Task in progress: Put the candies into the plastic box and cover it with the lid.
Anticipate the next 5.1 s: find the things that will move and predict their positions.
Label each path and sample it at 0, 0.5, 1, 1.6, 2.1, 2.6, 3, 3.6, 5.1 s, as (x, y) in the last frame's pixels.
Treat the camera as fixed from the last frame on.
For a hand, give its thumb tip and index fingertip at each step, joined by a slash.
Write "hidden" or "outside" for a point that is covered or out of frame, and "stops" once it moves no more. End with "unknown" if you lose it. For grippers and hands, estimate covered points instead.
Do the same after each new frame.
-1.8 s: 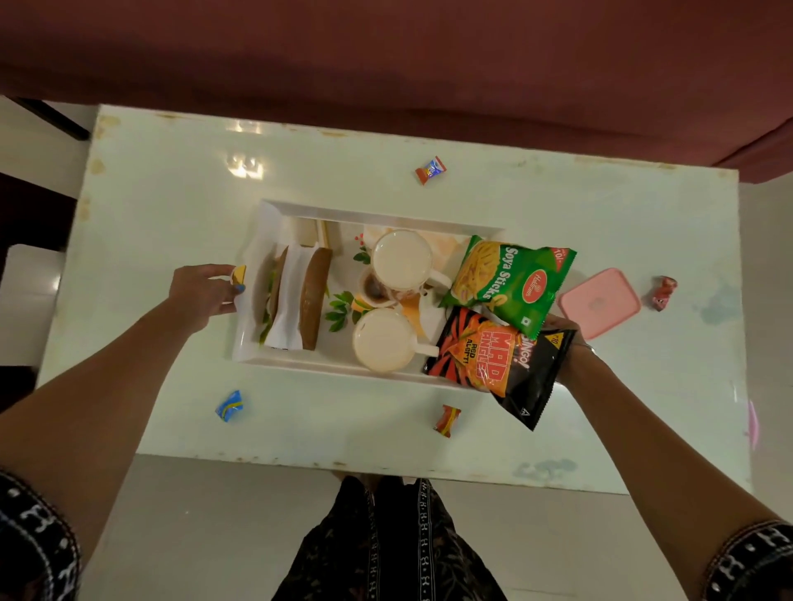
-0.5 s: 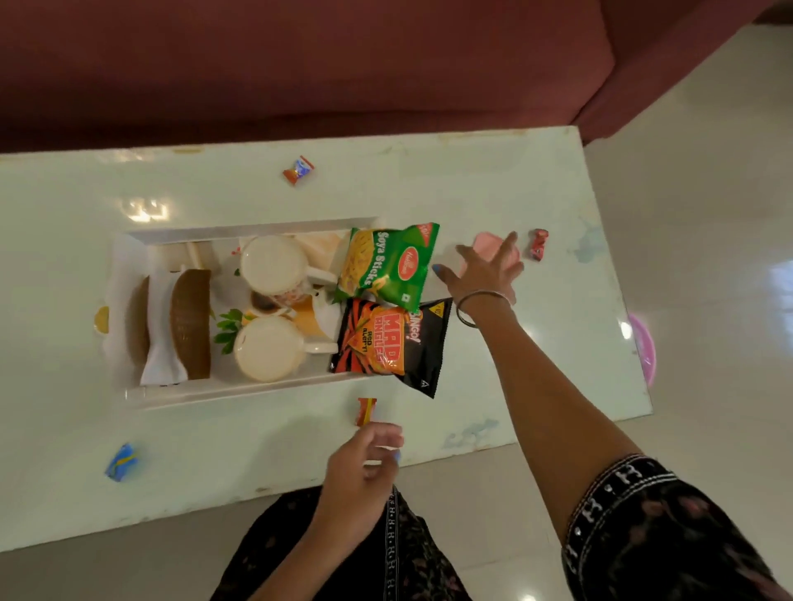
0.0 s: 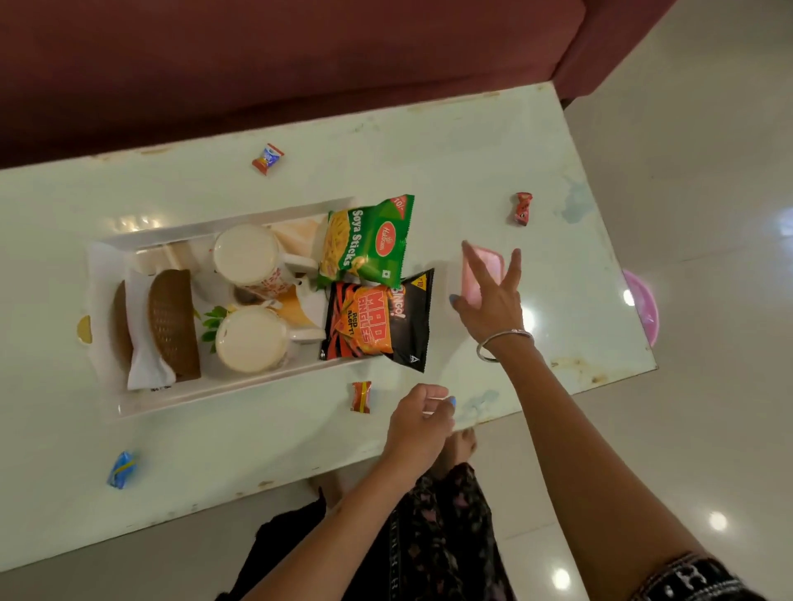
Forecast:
clear plastic box: (480, 280) (494, 326) (498, 303) (496, 318) (474, 289) stops
pink plastic lid: (482, 275) (505, 322) (535, 288) (573, 272) stops
orange wrapped candy: (361, 397) (361, 397) (361, 397) (361, 397) (361, 397) (359, 389) (310, 410) (161, 445) (472, 274)
blue wrapped candy: (121, 470) (121, 470) (121, 470) (121, 470) (121, 470) (121, 470) (121, 470) (159, 455) (466, 283)
red wrapped candy: hidden hidden (522, 344) (522, 344) (522, 344) (497, 342) (461, 359) (427, 377) (495, 289)
left hand: (449, 393)/(451, 389) (476, 312)/(482, 321) (475, 294)/(500, 306) (471, 313)/(504, 330) (435, 390)/(433, 389) (384, 388)/(358, 389) (309, 422)/(307, 412) (165, 459)/(163, 456) (506, 280)/(496, 281)
right hand: (454, 299)/(468, 249) (498, 330)/(510, 312) (548, 291)/(539, 286) (522, 313)/(522, 313) (543, 300)/(529, 292) (486, 357)/(505, 340) (459, 364)/(462, 357) (429, 380)/(427, 377) (518, 228)/(520, 200)

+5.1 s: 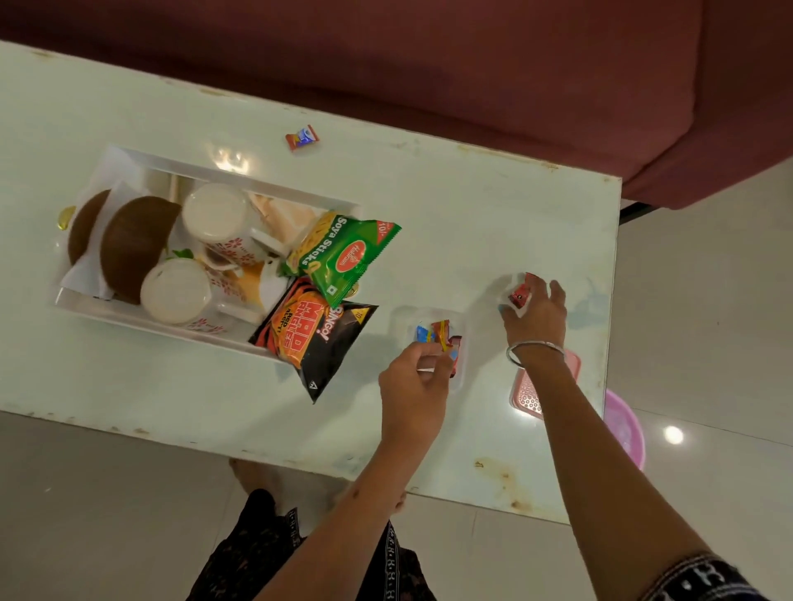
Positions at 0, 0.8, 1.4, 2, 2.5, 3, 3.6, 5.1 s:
pink plastic lid: (544, 382) (544, 382) (544, 382) (544, 382) (544, 382) (548, 372) (454, 336) (441, 349)
red wrapped candy: (519, 294) (475, 325) (438, 352) (438, 352) (438, 352) (438, 352) hidden hidden
blue and brown wrapped candy: (301, 138) (301, 138) hidden hidden (450, 316) (440, 370) hidden hidden
left hand: (449, 352)/(443, 348) (426, 400)/(439, 386) (308, 133)/(306, 119) (309, 156)/(308, 143) (443, 319)/(450, 314) (420, 346)/(422, 316) (390, 319)/(423, 333) (429, 371)/(421, 297)
right hand: (508, 307)/(525, 280) (449, 340)/(450, 342) (459, 340)/(464, 320) (454, 359)/(466, 342) (493, 357)/(496, 341) (508, 376)/(561, 369) (424, 348)/(468, 312) (456, 370)/(461, 301)

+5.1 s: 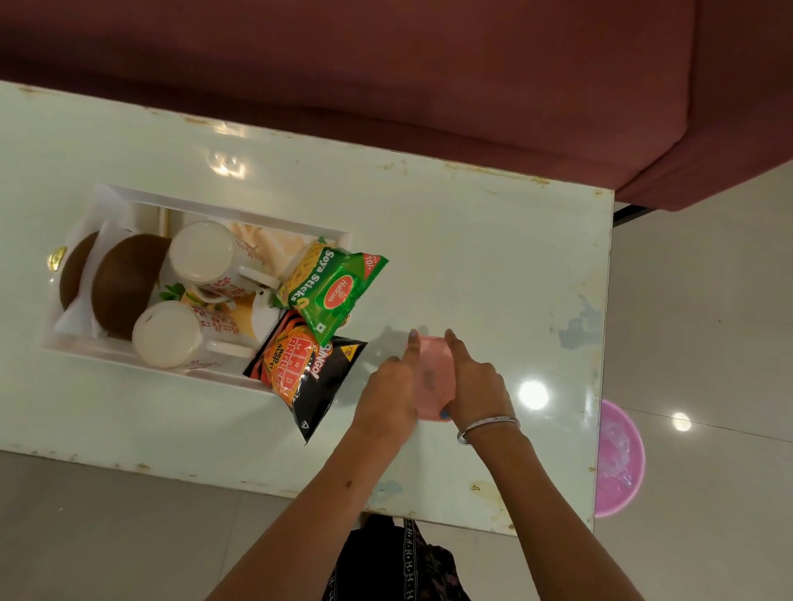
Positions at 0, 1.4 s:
clear plastic box: (431, 380) (392, 346)
pink plastic lid: (432, 377) (394, 343)
left hand: (422, 400)/(411, 325) (364, 456)/(357, 428)
right hand: (449, 398)/(452, 327) (408, 371)/(414, 357)

